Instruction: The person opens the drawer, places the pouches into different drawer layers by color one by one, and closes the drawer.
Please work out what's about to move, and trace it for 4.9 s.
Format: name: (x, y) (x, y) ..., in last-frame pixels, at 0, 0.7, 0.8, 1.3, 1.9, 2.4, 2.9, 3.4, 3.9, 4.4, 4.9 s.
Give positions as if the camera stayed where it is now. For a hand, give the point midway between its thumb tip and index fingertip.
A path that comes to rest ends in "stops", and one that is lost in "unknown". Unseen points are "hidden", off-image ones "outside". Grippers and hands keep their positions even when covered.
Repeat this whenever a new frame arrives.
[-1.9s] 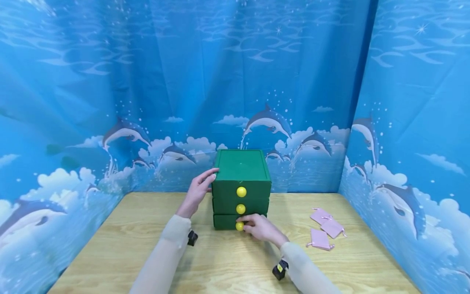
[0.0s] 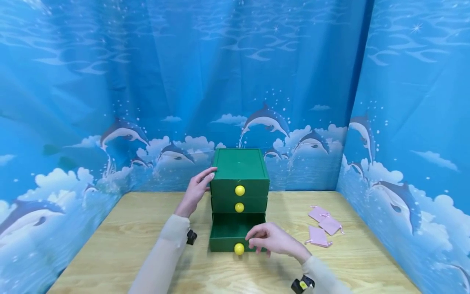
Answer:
pink drawstring pouch: (318, 236) (318, 236) (318, 236) (318, 236) (318, 236) (318, 237) (317, 238) (307, 227) (289, 222) (271, 221) (253, 222)
right hand: (247, 242) (278, 226) (281, 226) (298, 226) (317, 230) (318, 235) (316, 236) (307, 224) (291, 219) (273, 219) (255, 220)

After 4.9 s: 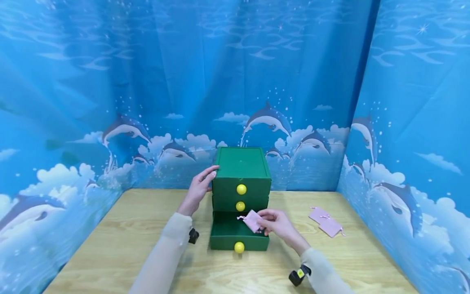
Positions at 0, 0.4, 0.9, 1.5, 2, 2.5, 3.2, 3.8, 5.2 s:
pink drawstring pouch: (253, 221) (248, 223) (245, 232) stops
right hand: (256, 219) (251, 220) (253, 218) (259, 218) (277, 216) (292, 221) (319, 221) (333, 228) (331, 231)

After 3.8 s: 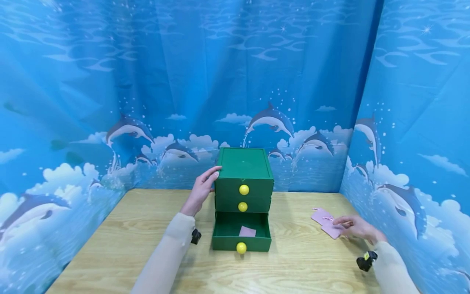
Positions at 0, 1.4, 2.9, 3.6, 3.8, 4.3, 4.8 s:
pink drawstring pouch: (333, 229) (326, 230) (283, 216) (268, 222) (263, 223) (253, 225) (248, 223)
right hand: (336, 229) (334, 233) (294, 216) (278, 221) (273, 222) (261, 221) (255, 221)

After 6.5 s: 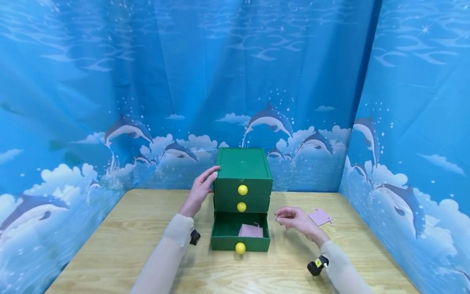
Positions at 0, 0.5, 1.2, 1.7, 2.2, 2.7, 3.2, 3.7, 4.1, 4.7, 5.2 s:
pink drawstring pouch: (319, 217) (319, 217) (319, 217) (318, 217) (315, 219) (313, 224) (310, 230) (296, 228) (288, 221) (280, 215) (272, 222)
right hand: (277, 217) (295, 212) (320, 213) (324, 215) (320, 220) (318, 224) (314, 227) (300, 223) (293, 217) (289, 216) (282, 221)

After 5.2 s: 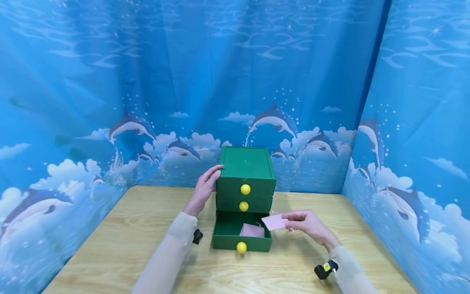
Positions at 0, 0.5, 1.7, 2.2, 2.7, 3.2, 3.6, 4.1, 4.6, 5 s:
pink drawstring pouch: (275, 222) (261, 227) (244, 225) stops
right hand: (284, 222) (270, 227) (252, 223) (253, 222) (254, 224) (250, 231) (248, 235) (243, 247) (238, 250) (237, 247)

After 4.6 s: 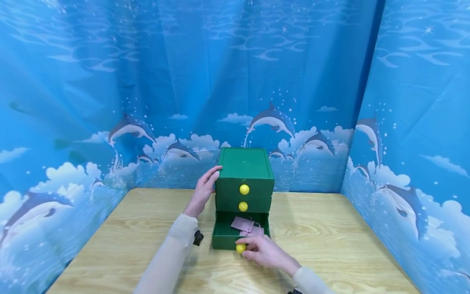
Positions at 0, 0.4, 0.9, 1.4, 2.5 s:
green drawer with yellow knob: (241, 232) (242, 231) (241, 229) (239, 223) (236, 219)
right hand: (238, 249) (238, 247) (238, 240) (237, 230) (239, 223)

